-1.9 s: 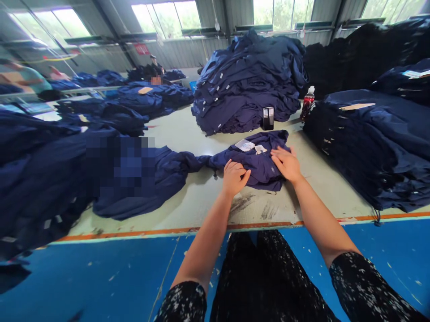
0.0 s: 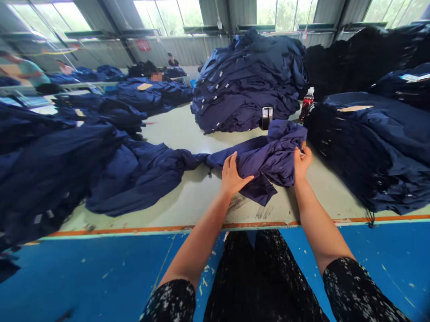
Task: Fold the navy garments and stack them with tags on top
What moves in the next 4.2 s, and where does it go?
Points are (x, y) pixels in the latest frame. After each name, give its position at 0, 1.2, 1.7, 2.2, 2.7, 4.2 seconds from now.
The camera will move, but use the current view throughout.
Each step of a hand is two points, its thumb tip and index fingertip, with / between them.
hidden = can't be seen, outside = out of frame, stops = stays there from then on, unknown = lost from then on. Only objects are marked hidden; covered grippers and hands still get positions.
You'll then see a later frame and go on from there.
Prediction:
navy jacket with hang tag: (265, 161) (253, 170) (254, 152) (253, 152) (257, 156) (261, 163)
left hand: (250, 176)/(238, 153) (241, 186)/(231, 166) (229, 157)/(237, 151) (203, 149)/(210, 146) (254, 180)/(250, 168) (204, 160)/(197, 144)
right hand: (295, 148)/(295, 149) (261, 175)/(262, 154) (273, 154)/(273, 144) (256, 178)/(252, 165) (293, 158)/(296, 154) (289, 186)/(271, 172)

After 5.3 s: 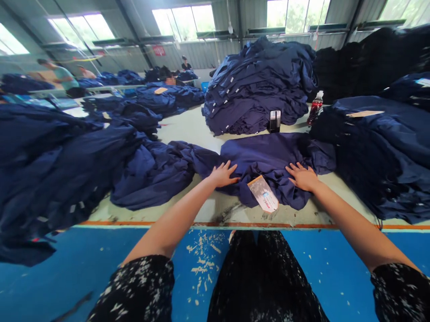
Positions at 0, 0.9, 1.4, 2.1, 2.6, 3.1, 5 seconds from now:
navy jacket with hang tag: (266, 168) (270, 180) (262, 191) (259, 192) (264, 201) (263, 192) (252, 146)
left hand: (238, 177)/(237, 164) (259, 182)/(266, 179) (242, 166)/(239, 158) (233, 144)/(236, 142) (237, 157)/(237, 158) (241, 147)/(240, 145) (185, 64)/(179, 59)
right hand: (286, 179)/(283, 169) (294, 163)/(297, 163) (281, 167)/(279, 160) (284, 141)/(281, 139) (297, 157)/(292, 153) (291, 139)/(292, 138) (333, 45)/(329, 45)

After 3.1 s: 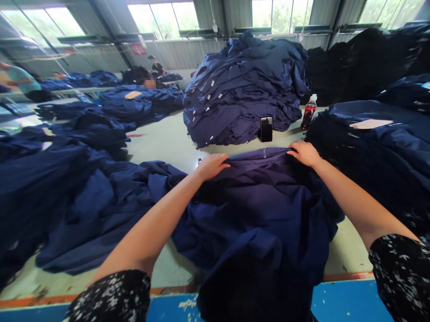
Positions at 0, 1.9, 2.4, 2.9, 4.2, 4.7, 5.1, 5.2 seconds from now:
navy jacket with hang tag: (259, 219) (241, 171) (245, 198) (254, 204) (257, 195) (256, 222) (254, 206) (252, 206)
left hand: (229, 165)/(228, 162) (130, 65)/(125, 59) (178, 110)/(180, 111) (223, 145)/(217, 133) (237, 194)/(242, 184) (238, 233)/(229, 244) (228, 205)/(224, 190) (226, 206)/(222, 191)
right hand: (288, 152)/(288, 150) (342, 40)/(334, 41) (299, 85)/(298, 82) unknown

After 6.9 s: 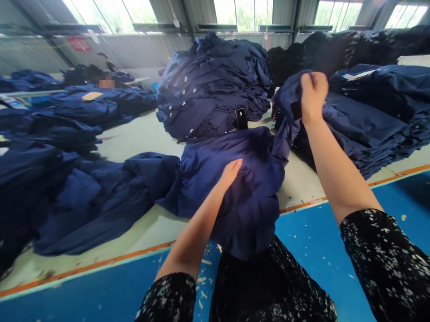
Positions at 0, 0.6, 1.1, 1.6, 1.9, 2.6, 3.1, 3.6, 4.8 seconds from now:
navy jacket with hang tag: (234, 185) (232, 185) (238, 182) (233, 185) (232, 184) (232, 180) (232, 180) (234, 176) (230, 179)
left hand: (240, 161)/(242, 160) (226, 166)/(220, 149) (197, 133)/(191, 135) (268, 166)/(265, 165) (255, 155)/(255, 155) (269, 166)/(267, 166) (278, 160)/(278, 154) (284, 163)/(286, 164) (284, 167)/(282, 172)
right hand: (305, 80)/(302, 78) (265, 166)/(271, 163) (293, 163)/(292, 160) (289, 164)/(292, 164) (290, 165)/(291, 167) (292, 160)/(293, 164) (291, 160)/(292, 157) (295, 156)/(295, 160) (275, 149)/(271, 146)

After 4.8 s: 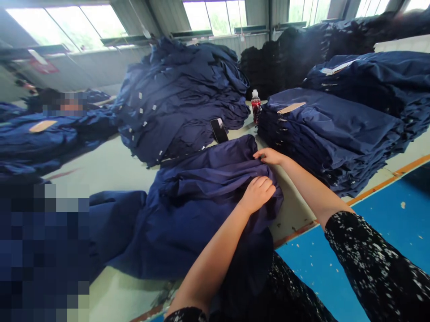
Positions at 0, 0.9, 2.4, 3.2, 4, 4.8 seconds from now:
navy jacket with hang tag: (208, 210) (212, 212) (224, 217) (225, 215) (216, 214) (212, 207)
left hand: (270, 186)/(269, 191) (265, 189)/(275, 181) (149, 207)/(161, 189) (171, 219)/(179, 211) (247, 163)/(251, 162) (266, 155)/(260, 158)
right hand: (260, 162)/(255, 159) (274, 159)/(269, 157) (299, 182)/(294, 178) (296, 182)/(295, 175) (286, 184)/(290, 182) (300, 184)/(296, 181)

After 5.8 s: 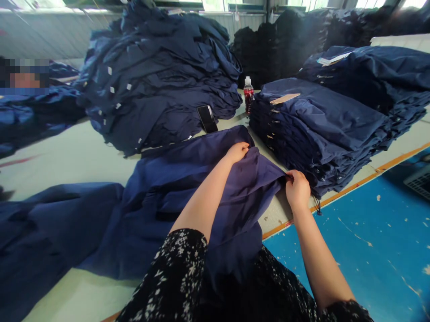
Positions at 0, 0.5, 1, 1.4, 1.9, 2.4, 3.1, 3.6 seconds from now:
navy jacket with hang tag: (198, 201) (199, 204) (210, 204) (212, 208) (207, 211) (214, 206) (218, 208) (222, 204)
left hand: (248, 149)/(250, 145) (246, 156)/(246, 149) (219, 202)/(222, 188) (165, 210)/(171, 201) (141, 227)/(161, 213) (160, 200)/(160, 196) (144, 207)/(147, 194) (29, 225)/(23, 225)
right hand: (290, 179)/(286, 174) (295, 177)/(286, 169) (259, 176)/(256, 170) (233, 202)/(232, 195) (238, 193)/(237, 193) (228, 180)/(228, 169) (198, 216)/(194, 201) (198, 217)/(193, 202)

